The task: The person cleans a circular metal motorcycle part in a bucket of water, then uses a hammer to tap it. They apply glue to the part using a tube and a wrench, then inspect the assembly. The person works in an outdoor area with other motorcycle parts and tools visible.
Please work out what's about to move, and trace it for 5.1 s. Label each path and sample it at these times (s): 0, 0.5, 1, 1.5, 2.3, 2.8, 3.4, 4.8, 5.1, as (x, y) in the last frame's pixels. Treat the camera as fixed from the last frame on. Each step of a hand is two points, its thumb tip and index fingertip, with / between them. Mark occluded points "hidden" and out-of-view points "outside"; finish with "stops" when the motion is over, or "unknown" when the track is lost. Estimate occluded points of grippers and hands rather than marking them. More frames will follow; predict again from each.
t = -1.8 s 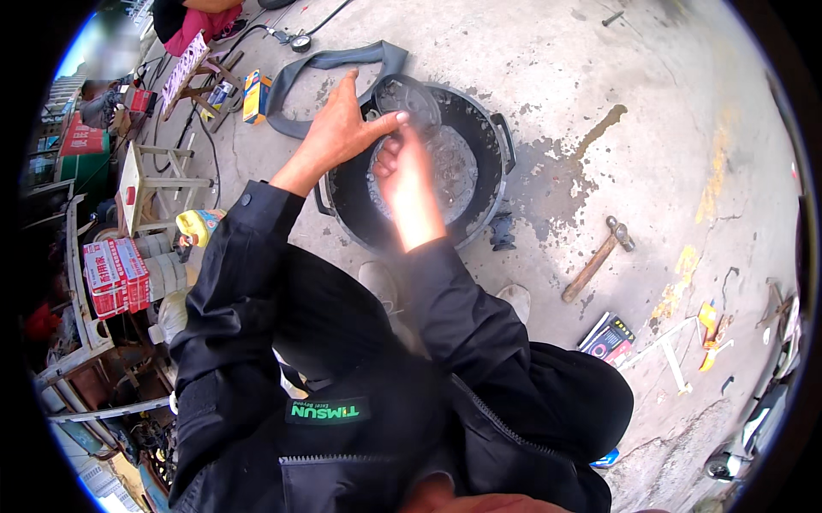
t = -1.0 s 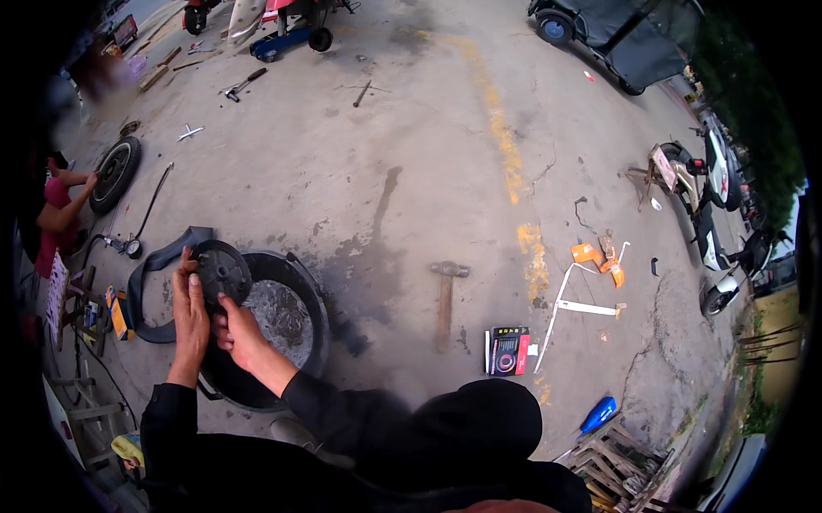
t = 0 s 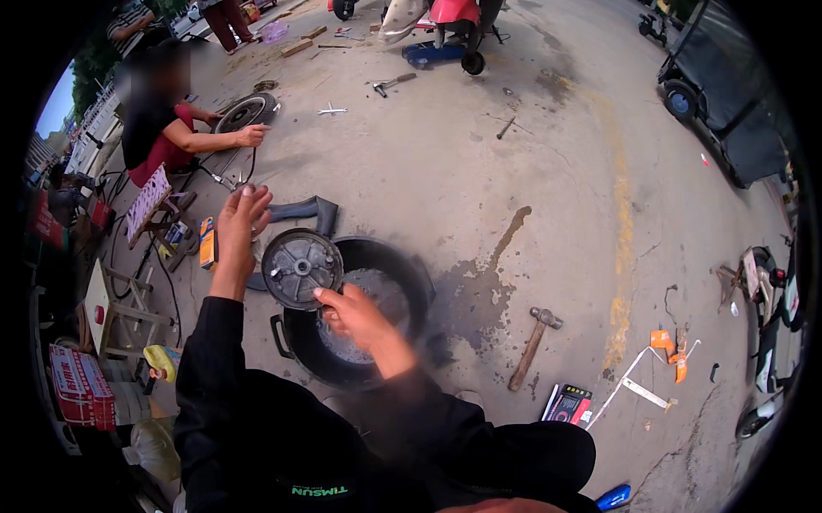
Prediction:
round metal drum brake plate: (302, 268) (339, 253) (324, 249) (302, 277) (526, 223) (515, 249) (522, 276) (534, 227) (516, 235)
left hand: (254, 195)/(266, 198) (280, 214)/(283, 203) (272, 203)/(279, 180) (270, 225)/(277, 210) (324, 282)/(326, 259) (335, 277)/(337, 254) (345, 294)/(350, 275) (337, 323)/(349, 306) (337, 335)/(357, 316)
right hand: (316, 285)/(325, 300) (326, 267)/(319, 290) (317, 273)/(317, 291) (313, 294)/(322, 307) (525, 246)/(533, 249) (505, 277)/(514, 281) (523, 285)/(531, 292) (554, 221)/(556, 224) (533, 244)/(540, 244)

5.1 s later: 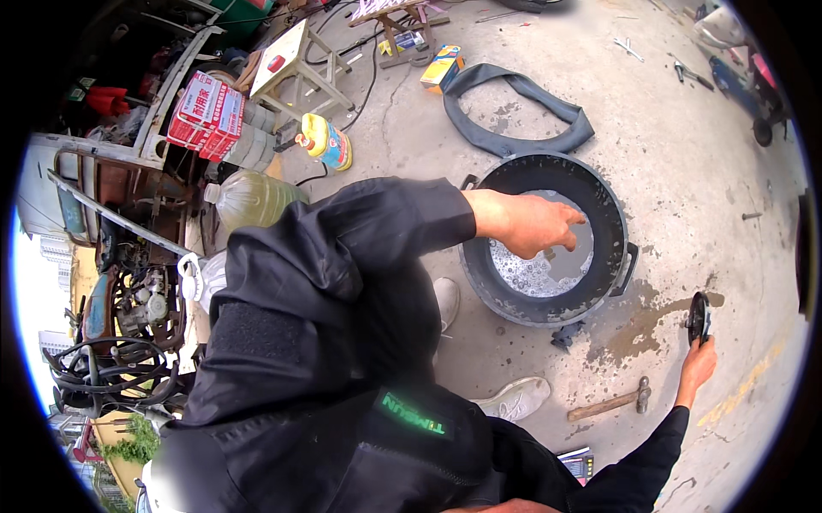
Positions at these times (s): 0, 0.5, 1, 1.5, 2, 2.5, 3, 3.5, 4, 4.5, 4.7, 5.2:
round metal drum brake plate: (699, 318) (718, 339) (736, 365) (720, 351) (692, 234) (657, 175) (683, 179) (682, 191) (641, 173) (690, 221) (769, 266) (728, 260)
left hand: (538, 247)/(568, 249) (534, 255)/(549, 239) (529, 254)/(550, 237) (555, 253)/(571, 237) (655, 147)/(650, 183) (627, 125)/(624, 132) (636, 117)/(643, 118) (642, 117)/(636, 130) (604, 108)/(604, 139) (616, 108)/(603, 110) (626, 127)/(611, 121) (641, 148)/(626, 138)
right hand: (700, 341)/(702, 347) (704, 355)/(703, 361) (715, 365)/(711, 372) (725, 369)/(721, 375) (694, 272)/(691, 293) (679, 199)/(674, 224) (695, 213)/(689, 237) (679, 205)/(670, 228) (659, 204)/(669, 235) (708, 242)/(708, 255) (747, 260)/(738, 271) (740, 279)/(733, 294)

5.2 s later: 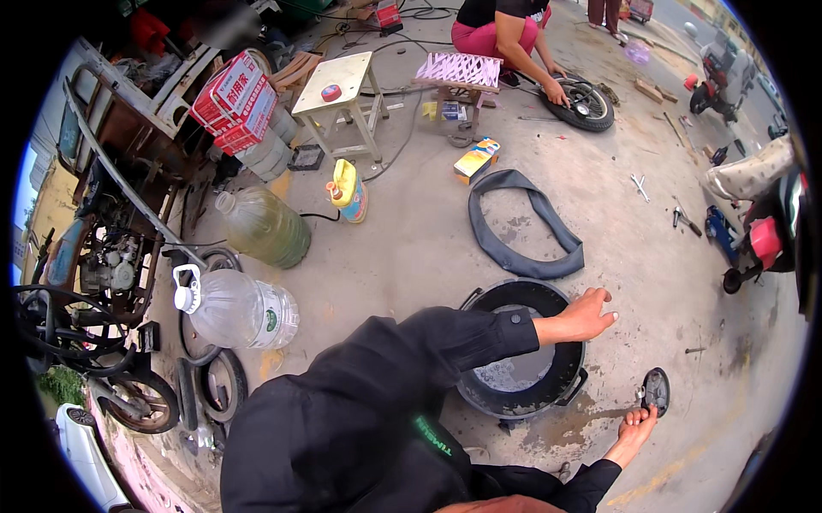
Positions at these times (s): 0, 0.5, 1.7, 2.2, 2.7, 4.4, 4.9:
round metal drum brake plate: (655, 391) (652, 394) (683, 421) (617, 393) (627, 331) stops
left hand: (616, 315)/(607, 299) (612, 332)/(608, 311) (610, 338)/(610, 317) (590, 330)/(611, 326) (563, 386)/(588, 384) unknown
right hand: (662, 405)/(652, 415) (651, 403)/(643, 412) (663, 422)/(653, 427) (621, 393)/(615, 394) (626, 382)/(619, 385) unknown

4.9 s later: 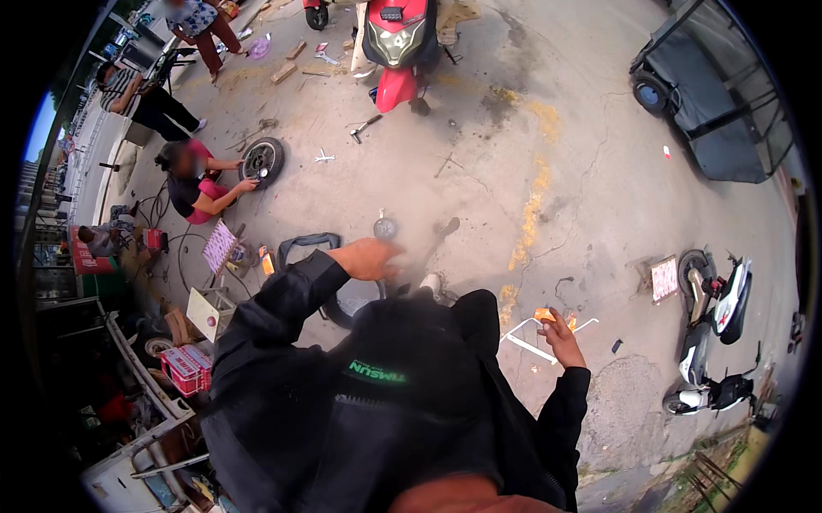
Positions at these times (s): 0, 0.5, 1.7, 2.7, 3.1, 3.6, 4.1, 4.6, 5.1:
blue oil bottle with nozzle in cardboard sleeve: hidden hidden (353, 35) (353, 35) (353, 35) (361, 37) (311, 18) outside (268, 27)
left hand: (397, 272)/(397, 256) (473, 188)/(458, 177) (321, 204)/(324, 211) (232, 102)/(235, 106) (254, 106)/(254, 110) (269, 114)/(269, 119) (267, 60)/(267, 60) (284, 3)/outside (280, 39)/(296, 39)
right hand: (545, 333)/(546, 326) (607, 185)/(601, 191) (388, 92)/(392, 94) (307, 40)/(320, 42) (331, 43)/(345, 44) (356, 42)/(366, 44) (310, 27)/(322, 21) outside (264, 35)/(274, 37)

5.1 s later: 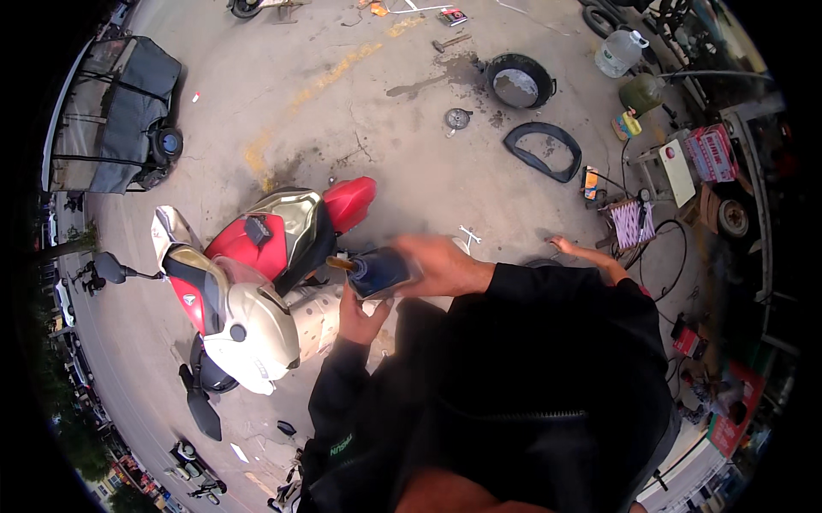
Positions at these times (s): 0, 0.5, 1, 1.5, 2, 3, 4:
blue oil bottle with nozzle in cardboard sleeve: (380, 272) (415, 76) outside outside outside (490, 11) (437, 42)
left hand: (391, 303)/(371, 269) (342, 226)/(342, 222) (334, 35)/(334, 32) outside outside (523, 46)/(524, 52) (456, 128)/(458, 136)
right hand: (402, 292)/(388, 248) (422, 103)/(432, 78) outside outside outside (496, 12)/(484, 16) (445, 43)/(431, 45)

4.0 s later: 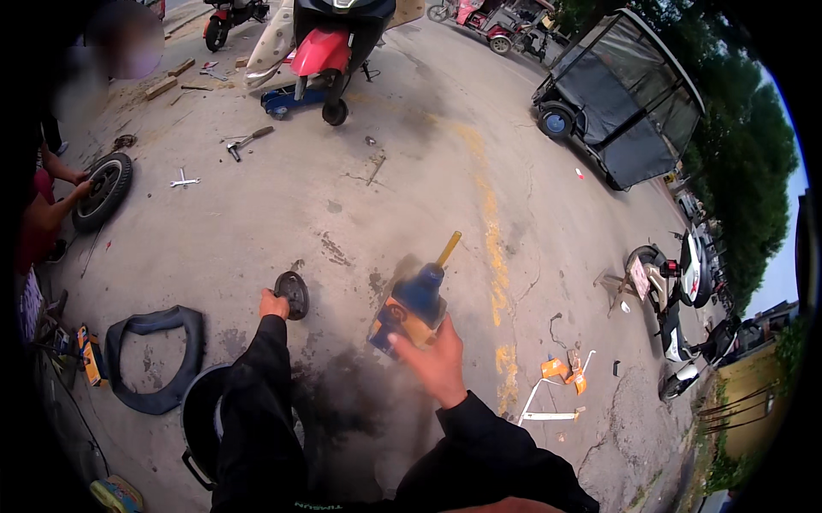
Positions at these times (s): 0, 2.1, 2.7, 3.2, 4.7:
round metal drum brake plate: (292, 295) (271, 362) stops
blue oil bottle with nozzle in cardboard sleeve: (410, 312) (341, 320) (332, 325) (337, 324) (350, 311)
left hand: (280, 298)/(271, 293) (255, 377)/(246, 344) stops
right hand: (398, 339)/(416, 309) (398, 297)/(389, 281) (387, 299)/(381, 283) (390, 299)/(385, 283) (397, 300)/(388, 274)

